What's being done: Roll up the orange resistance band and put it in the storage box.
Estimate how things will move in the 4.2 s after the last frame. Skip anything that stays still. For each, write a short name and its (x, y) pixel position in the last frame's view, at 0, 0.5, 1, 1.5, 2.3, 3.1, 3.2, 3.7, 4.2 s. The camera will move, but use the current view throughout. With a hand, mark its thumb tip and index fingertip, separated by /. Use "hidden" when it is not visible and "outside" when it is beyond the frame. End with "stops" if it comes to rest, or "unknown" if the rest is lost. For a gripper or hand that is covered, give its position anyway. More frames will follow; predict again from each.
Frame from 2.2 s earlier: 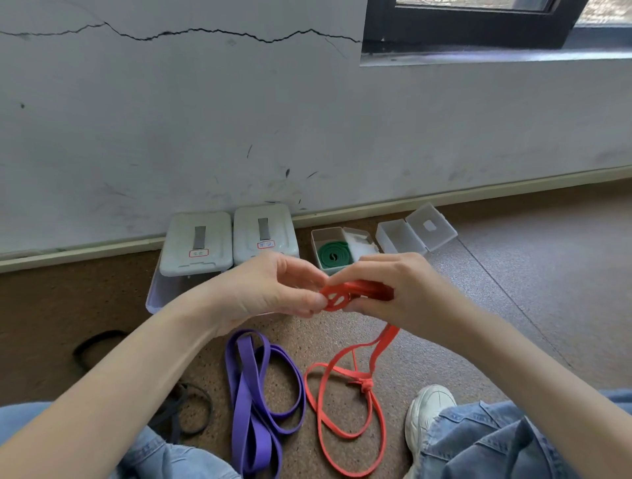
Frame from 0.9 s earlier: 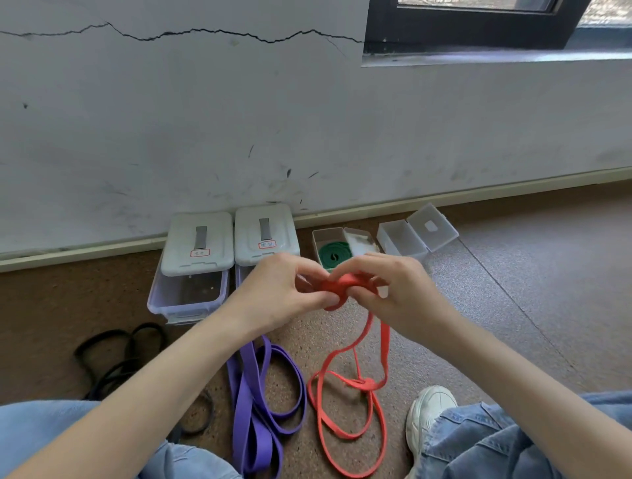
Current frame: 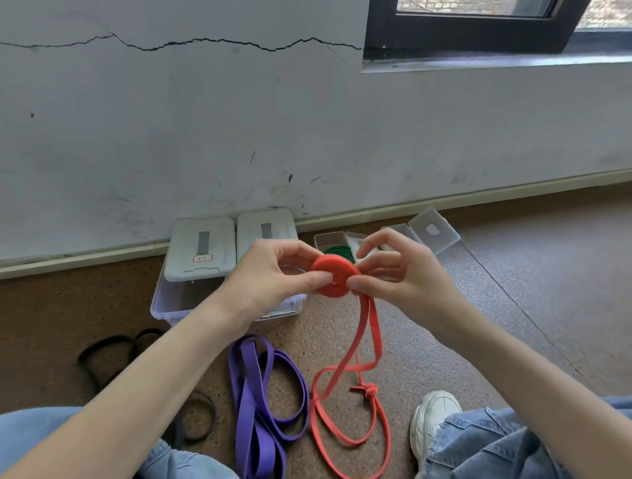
orange resistance band: (343, 316) (347, 321) (335, 286) (330, 274) (325, 270) (326, 267) (327, 267) (326, 288) (332, 297)
left hand: (339, 284)/(336, 265) (341, 306)/(344, 291) (329, 267)/(327, 258) (322, 255)/(334, 251) (323, 259)/(328, 253) (320, 260)/(328, 251) (323, 260)/(328, 250) (327, 257)/(337, 260) (338, 278)/(343, 275)
right hand: (343, 287)/(355, 264) (345, 296)/(325, 280) (345, 277)/(354, 256) (350, 276)/(356, 252) (345, 272)/(356, 263) (350, 265)/(355, 249) (349, 268)/(356, 249) (352, 278)/(352, 253) (351, 278)/(339, 257)

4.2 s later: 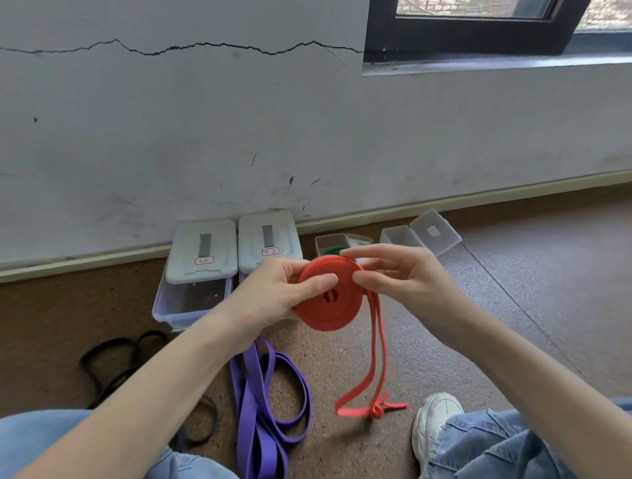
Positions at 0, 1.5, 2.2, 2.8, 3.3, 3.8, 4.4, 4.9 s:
orange resistance band: (333, 299) (328, 305) (314, 289) (311, 293) (310, 294) (317, 327) (308, 296) (322, 314)
left hand: (339, 280)/(344, 277) (332, 270)/(331, 274) (302, 232)/(313, 249) (317, 238)/(320, 250) (327, 255)/(330, 255) (351, 281)/(340, 273) (319, 240)/(320, 238) (345, 267)/(331, 271)
right hand: (352, 280)/(340, 259) (348, 285)/(346, 268) (331, 295)/(342, 278) (338, 290)/(341, 277) (342, 286)/(344, 270) (341, 300)/(344, 286) (333, 295)/(348, 281) (341, 286)/(330, 268)

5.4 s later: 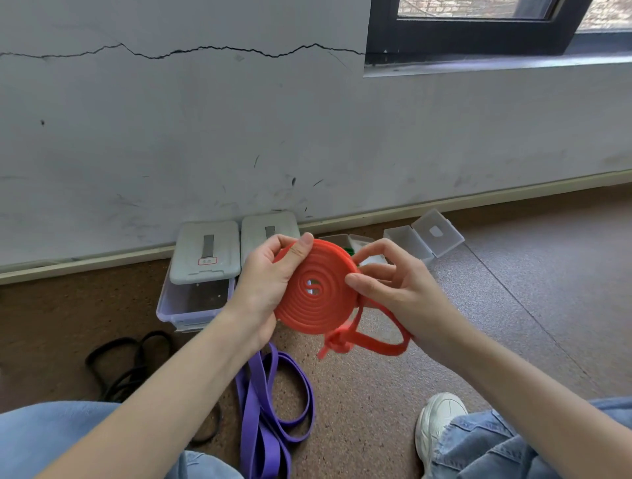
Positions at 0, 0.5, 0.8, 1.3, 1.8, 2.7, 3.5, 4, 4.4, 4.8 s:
orange resistance band: (317, 289) (301, 315) (298, 316) (308, 294) (311, 296) (298, 293) (288, 281) (297, 289) (291, 306) (299, 278)
left hand: (315, 236)/(312, 249) (346, 276)/(336, 270) (343, 279)/(338, 274) (316, 240)/(317, 245) (330, 252)/(331, 262) (327, 259)/(335, 242) (310, 236)/(314, 222) (317, 243)/(324, 228) (320, 278)/(329, 263) (316, 242)/(317, 233)
right hand: (348, 281)/(349, 267) (358, 281)/(349, 274) (344, 307)/(350, 292) (339, 295)/(332, 251) (350, 288)/(353, 271) (368, 268)/(362, 261) (360, 281)/(350, 233) (357, 277)/(327, 286) (382, 269)/(393, 261) (346, 277)/(334, 252)

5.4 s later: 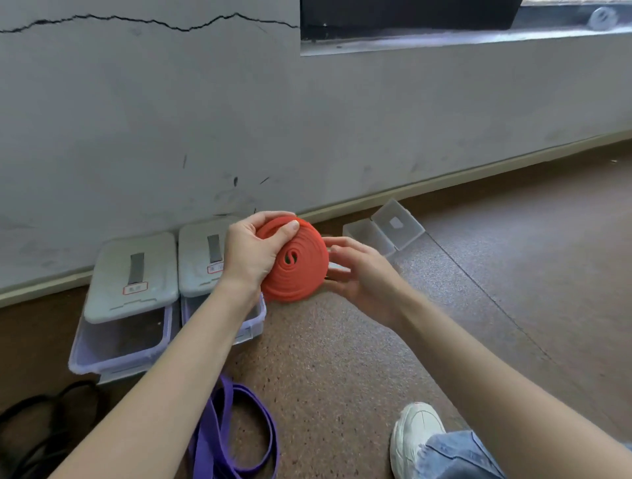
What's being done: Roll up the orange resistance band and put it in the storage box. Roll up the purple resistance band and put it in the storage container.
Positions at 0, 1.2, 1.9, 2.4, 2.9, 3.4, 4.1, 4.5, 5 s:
orange resistance band: (293, 259) (368, 250) stops
purple resistance band: (227, 435) (227, 435) (227, 435) (227, 435) (231, 467) (240, 429) (246, 368) (188, 386) (228, 361)
left hand: (298, 221)/(296, 215) (355, 263)/(361, 244) (356, 267)/(362, 246) (305, 313)/(311, 303) (205, 458)/(201, 431) (227, 357)/(215, 304) (227, 325)/(208, 275) (106, 252)/(95, 265) (226, 377)/(220, 385)
right hand: (325, 246)/(311, 244) (366, 247)/(367, 235) (366, 240)/(367, 238) (324, 277)/(323, 273) (265, 455)/(277, 423) (244, 343)/(253, 318) (115, 267)/(106, 237) (135, 272)/(134, 230) (195, 256)/(184, 239)

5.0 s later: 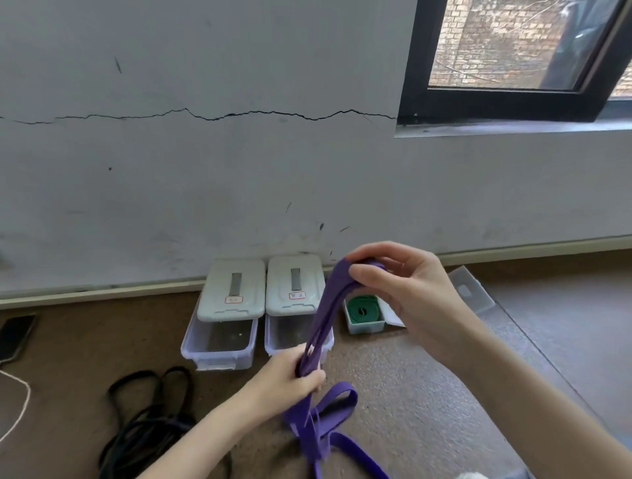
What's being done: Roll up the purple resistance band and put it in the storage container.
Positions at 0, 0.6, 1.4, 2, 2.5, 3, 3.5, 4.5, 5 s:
purple resistance band: (318, 365) (315, 416) (302, 451) (305, 417) (318, 379) (301, 430) (306, 421) (302, 461) (339, 424)
left hand: (323, 373)/(318, 377) (326, 340)/(318, 330) (322, 355)/(316, 349) (302, 331)/(307, 338) (300, 383)/(302, 391) (302, 342)/(295, 334) (285, 357)/(285, 342) (310, 396)/(301, 367) (251, 323)/(265, 325)
right hand: (348, 272)/(344, 261) (326, 343)/(340, 341) (312, 356)/(325, 355) (330, 378)/(327, 322) (348, 306)/(349, 301) (313, 358)/(318, 329) (317, 393)/(329, 303) (325, 338)/(305, 315) (379, 318)/(363, 311)

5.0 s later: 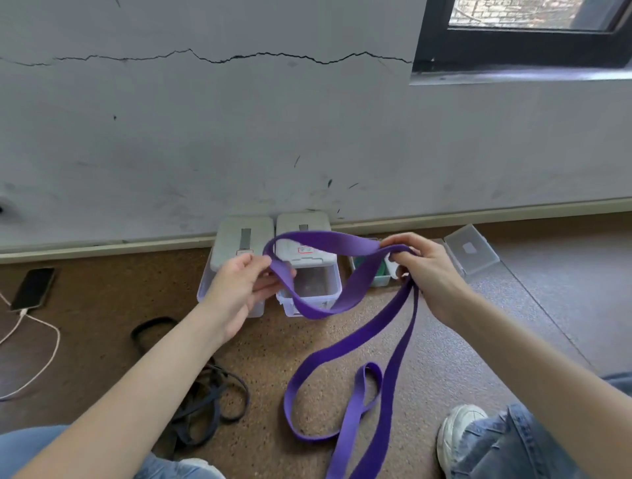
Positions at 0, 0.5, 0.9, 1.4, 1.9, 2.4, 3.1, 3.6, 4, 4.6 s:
purple resistance band: (355, 341) (351, 340) (355, 333) (346, 364) (411, 368) (382, 365) (365, 358) (368, 362) (338, 326) (335, 318)
left hand: (268, 260)/(281, 262) (297, 252)/(294, 247) (334, 320)/(334, 297) (340, 296)/(344, 283) (325, 260)/(330, 281) (319, 268)/(331, 271) (324, 266)/(334, 252) (338, 312)/(343, 286) (333, 259)/(331, 246) (319, 253)/(320, 233)
right hand: (391, 256)/(377, 248) (367, 254)/(351, 247) (383, 228)/(375, 215) (331, 316)/(326, 252) (345, 278)/(344, 262) (328, 291)/(324, 250) (330, 281)/(344, 256) (328, 300)/(316, 278) (330, 268)/(348, 248) (335, 270)/(350, 243)

